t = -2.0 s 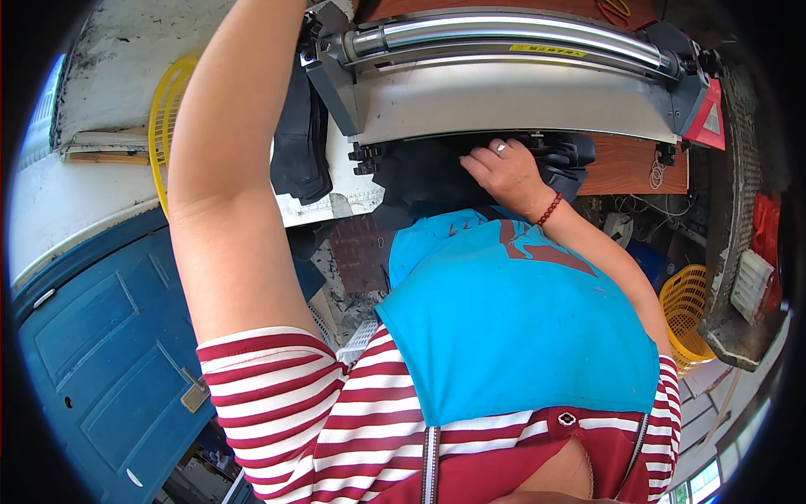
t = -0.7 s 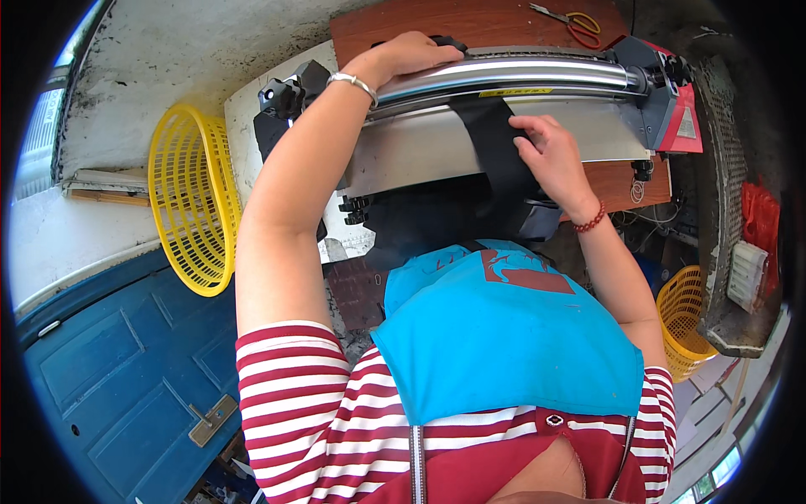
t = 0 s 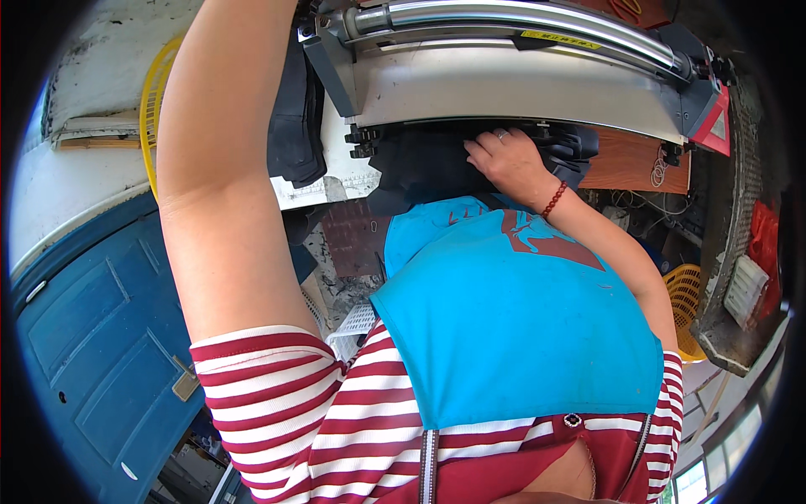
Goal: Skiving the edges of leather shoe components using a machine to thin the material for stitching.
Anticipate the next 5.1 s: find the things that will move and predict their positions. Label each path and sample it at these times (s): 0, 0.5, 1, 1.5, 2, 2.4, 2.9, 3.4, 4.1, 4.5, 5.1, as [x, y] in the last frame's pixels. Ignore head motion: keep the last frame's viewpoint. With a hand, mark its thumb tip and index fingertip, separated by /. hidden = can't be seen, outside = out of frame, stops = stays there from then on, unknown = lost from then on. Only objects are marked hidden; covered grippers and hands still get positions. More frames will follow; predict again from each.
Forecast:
black leather piece: hidden [457, 128] [535, 99] [530, 67] outside outside hidden hidden hidden hidden hidden
black leather piece: hidden hidden hidden hidden [438, 157] [518, 104] [531, 80] [518, 32] outside hidden hidden
black leather piece: hidden hidden hidden hidden hidden hidden hidden hidden [516, 105] [512, 85] outside
right hand: [473, 162]/[470, 147] [500, 143]/[503, 132] [546, 75]/[550, 60] [472, 169]/[471, 152] [477, 169]/[481, 164] [537, 80]/[534, 72] [491, 162]/[491, 145] [463, 166]/[458, 148] [525, 75]/[531, 74] [536, 89]/[545, 87] [472, 184]/[479, 176]

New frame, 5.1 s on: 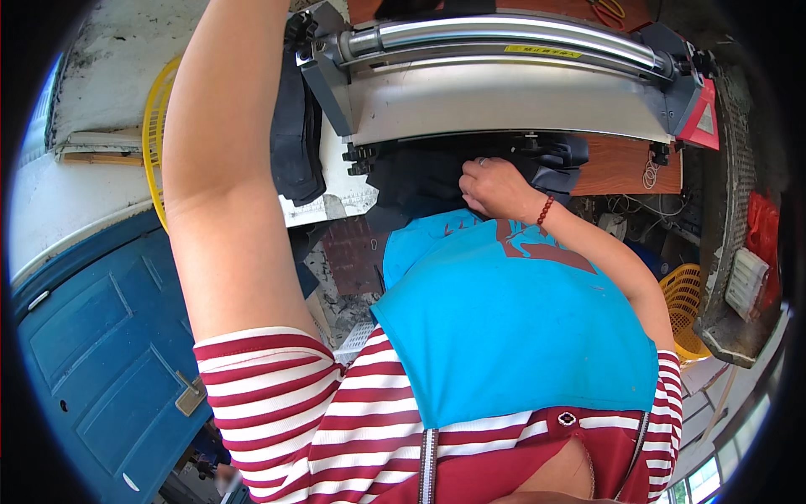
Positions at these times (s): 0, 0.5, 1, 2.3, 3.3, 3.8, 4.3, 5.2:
black leather piece: [435, 176] [496, 116] [509, 100] [286, 115] hidden hidden hidden hidden
black leather piece: hidden hidden hidden hidden [518, 97] [537, 77] hidden hidden
left hand: outside outside outside [260, 159]/[263, 147] [470, 6]/[461, 9] outside unknown
right hand: [466, 198]/[471, 191] [512, 112]/[517, 103] [534, 107]/[542, 100] [461, 175]/[464, 167] [536, 82]/[543, 79] [451, 178]/[449, 149] [450, 169]/[450, 163] [530, 89]/[531, 77]

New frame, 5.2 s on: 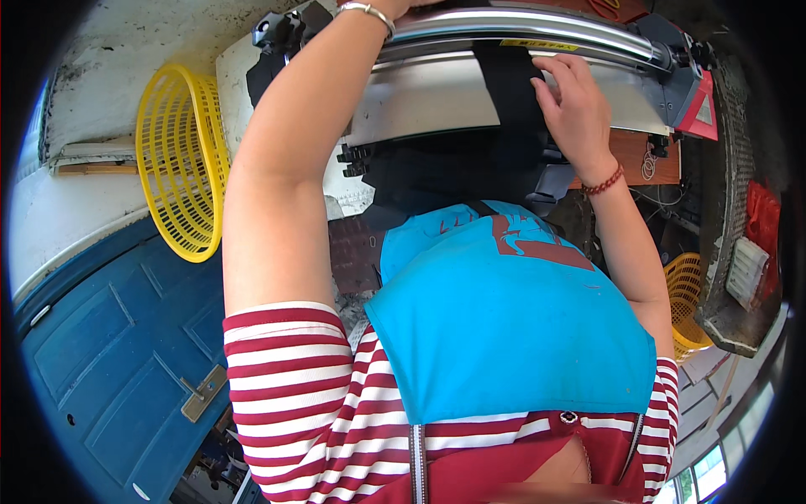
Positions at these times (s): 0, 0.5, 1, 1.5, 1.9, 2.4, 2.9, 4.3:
black leather piece: [511, 91] [510, 65] [480, 24] outside hidden hidden hidden hidden
black leather piece: hidden hidden [438, 165] [503, 112] [507, 90] [468, 3] outside outside
black leather piece: hidden hidden hidden hidden hidden [443, 184] [436, 172] outside
left hand: outside/[443, 1] outside outside [453, 8]/[444, 19] outside outside unknown
right hand: [530, 86]/[531, 73] [457, 210]/[462, 202] [471, 181]/[474, 173] [509, 79]/[519, 82] [482, 164]/[489, 154] [487, 189]/[475, 177] [472, 177]/[465, 159] [535, 42]/[538, 31]

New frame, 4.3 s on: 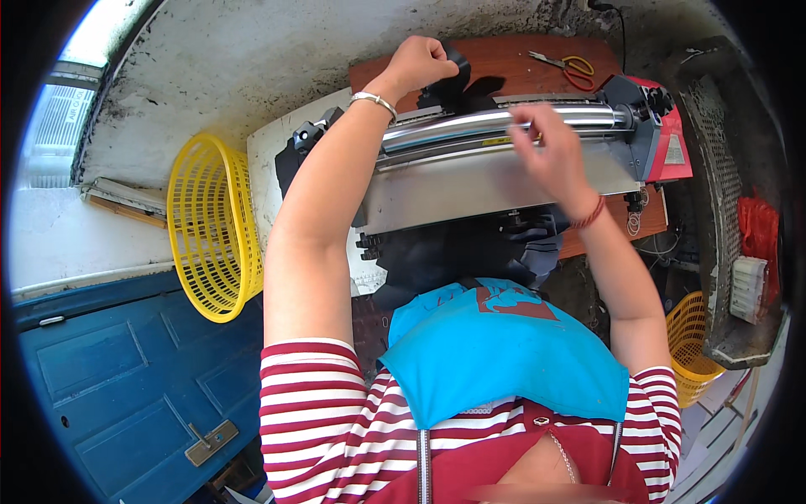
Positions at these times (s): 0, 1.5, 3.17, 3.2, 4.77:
black leather piece: [481, 93] [362, 58] [310, 209] [310, 209] hidden
left hand: [451, 69]/[437, 68] [303, 253]/[301, 236] [296, 248]/[284, 230] [295, 248]/[284, 231] [461, 108]/[443, 118]
right hand: [508, 137]/[510, 126] [342, 49]/[343, 37] [460, 259]/[456, 233] [460, 259]/[456, 234] [506, 221]/[506, 209]

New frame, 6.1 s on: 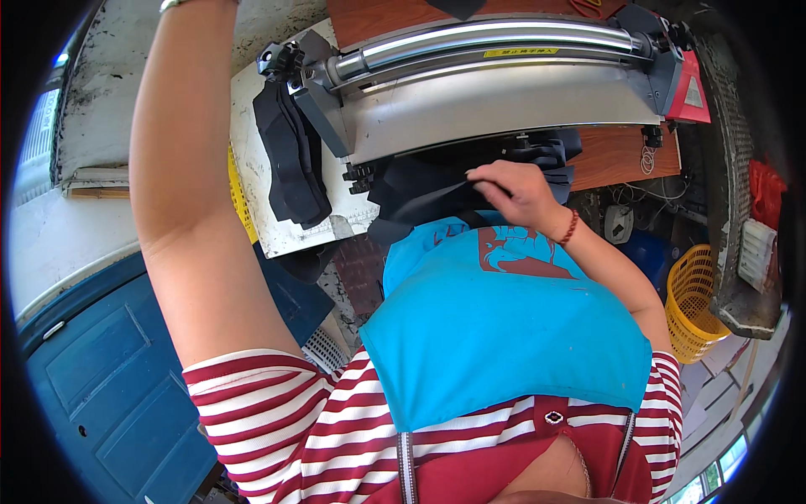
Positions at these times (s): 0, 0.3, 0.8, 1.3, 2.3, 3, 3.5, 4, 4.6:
black leather piece: [438, 195] [494, 124] [499, 99] [457, 9] hidden hidden hidden hidden hidden
black leather piece: hidden hidden hidden [415, 187] [489, 96] outside hidden hidden hidden
black leather piece: hidden hidden hidden hidden hidden [492, 126] [505, 96] [450, 22] hidden
right hand: [473, 193]/[468, 184] [516, 117]/[518, 104] [472, 183]/[474, 169] [447, 186]/[447, 180] [460, 187]/[460, 174] [510, 114]/[509, 105] [520, 114]/[527, 108] [449, 197]/[450, 191] [507, 134]/[509, 117]

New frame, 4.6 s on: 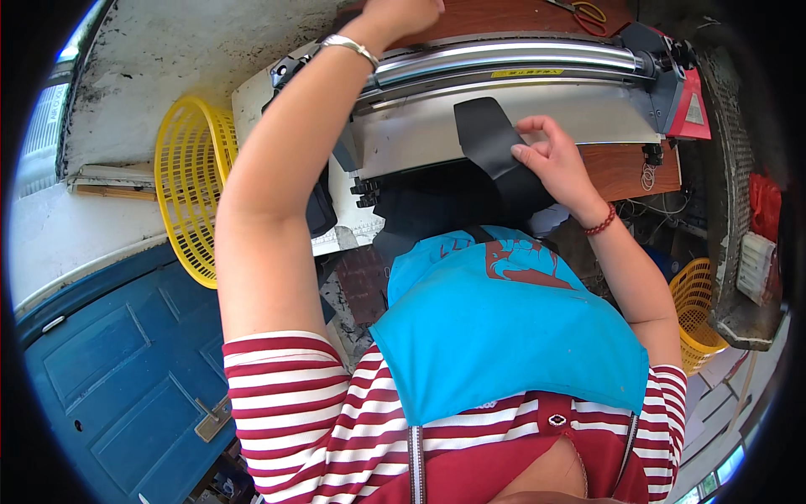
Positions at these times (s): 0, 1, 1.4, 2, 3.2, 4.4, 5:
black leather piece: [499, 154] [494, 90] hidden hidden hidden hidden hidden
black leather piece: hidden hidden hidden [414, 205] [491, 122] [460, 31] hidden
black leather piece: hidden hidden hidden hidden hidden [499, 126] [484, 80]
left hand: [429, 3]/[425, 9] outside outside outside outside [452, 37]/[440, 44] outside
right hand: [511, 151]/[513, 134] [447, 214]/[438, 196] [453, 212]/[457, 204] [458, 215]/[445, 205] [468, 210]/[464, 198] [518, 121]/[525, 114] [455, 210]/[454, 201]

